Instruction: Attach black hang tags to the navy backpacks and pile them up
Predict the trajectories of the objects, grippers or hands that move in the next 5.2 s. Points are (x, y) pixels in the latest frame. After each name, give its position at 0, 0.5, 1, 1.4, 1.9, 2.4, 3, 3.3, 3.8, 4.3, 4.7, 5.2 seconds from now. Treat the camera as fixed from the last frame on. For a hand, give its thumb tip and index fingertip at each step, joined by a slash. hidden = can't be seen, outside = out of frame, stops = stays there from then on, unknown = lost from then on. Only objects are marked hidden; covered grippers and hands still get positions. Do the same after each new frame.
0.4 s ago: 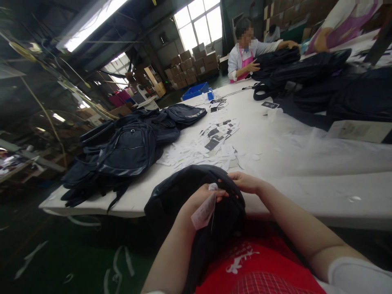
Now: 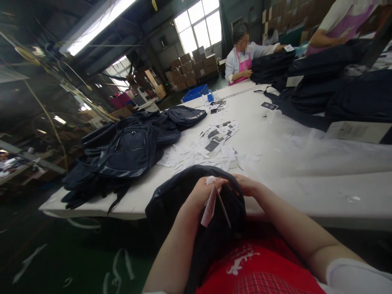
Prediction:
navy backpack: (191, 208) (192, 211) (187, 217) (186, 217) (184, 215) (182, 204) (183, 219) (183, 219) (183, 219) (183, 219) (184, 218) (191, 213)
black and white hang tags: (214, 207) (229, 203) (232, 207) (242, 207) (245, 202) (239, 204) (236, 197) (239, 199) (289, 217) (277, 233) (291, 247) (264, 230)
crumpled white cloth: (211, 180) (215, 181) (216, 192) (225, 185) (228, 187) (222, 193) (250, 223) (234, 218) (216, 193) (207, 208) (259, 225) (243, 210)
left hand: (226, 181)/(225, 186) (226, 180)/(225, 183) (226, 196)/(232, 192) (238, 194)/(233, 194) (238, 194)/(235, 190) (230, 191)/(228, 192) (246, 223)/(247, 208) (239, 215)/(239, 225) (223, 194)/(225, 189) (213, 207)/(216, 205) (248, 222)/(254, 211) (238, 211)/(247, 199)
right hand: (224, 182)/(224, 185) (232, 185)/(226, 184) (249, 178)/(248, 179) (254, 179)/(246, 170) (247, 193)/(252, 198) (241, 208)/(243, 210) (239, 198)/(240, 200) (242, 201)/(242, 200) (288, 220)/(281, 216) (279, 235)/(275, 231) (297, 253)/(284, 247) (256, 218)/(249, 209)

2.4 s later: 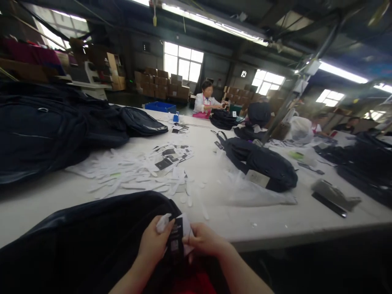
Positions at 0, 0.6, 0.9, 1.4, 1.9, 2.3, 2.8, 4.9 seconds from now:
navy backpack: (98, 241) (91, 269) (91, 269) (91, 269) (91, 269) (94, 266) (109, 256) hidden
black and white hang tags: (179, 236) (178, 227) (181, 229) (219, 246) (207, 267) (217, 280) (197, 266) hidden
crumpled white cloth: (163, 223) (186, 258) (171, 255) (156, 223) (136, 246) (193, 260) (181, 243) hidden
left hand: (173, 220)/(170, 222) (182, 260)/(187, 240) (178, 249)/(175, 263) (166, 223)/(168, 217) (147, 243)/(151, 239) (183, 258)/(191, 244) (175, 245)/(187, 229) unknown
right hand: (181, 241)/(182, 243) (182, 228)/(181, 231) (183, 232)/(183, 231) (219, 249)/(213, 246) (209, 269)/(205, 266) (221, 286)/(210, 284) (191, 252)/(187, 242) unknown

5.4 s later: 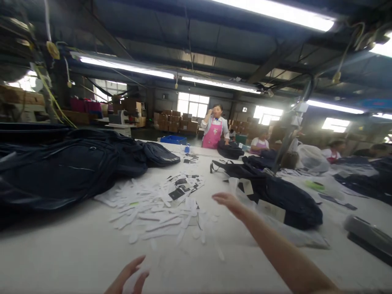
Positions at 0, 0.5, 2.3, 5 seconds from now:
navy backpack: (55, 173) (55, 173) (57, 165) hidden
crumpled white cloth: hidden outside hidden (190, 225)
right hand: (212, 200)/(211, 201) outside unknown

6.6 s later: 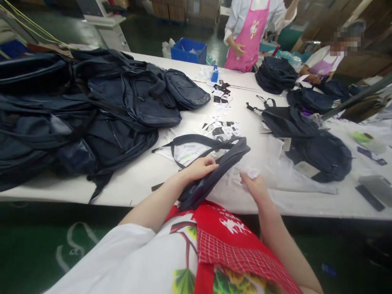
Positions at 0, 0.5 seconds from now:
crumpled white cloth: (250, 174) (221, 175)
left hand: (219, 166)/(213, 170) (209, 182)/(212, 174)
right hand: (240, 173)/(240, 179) (218, 174)/(214, 171)

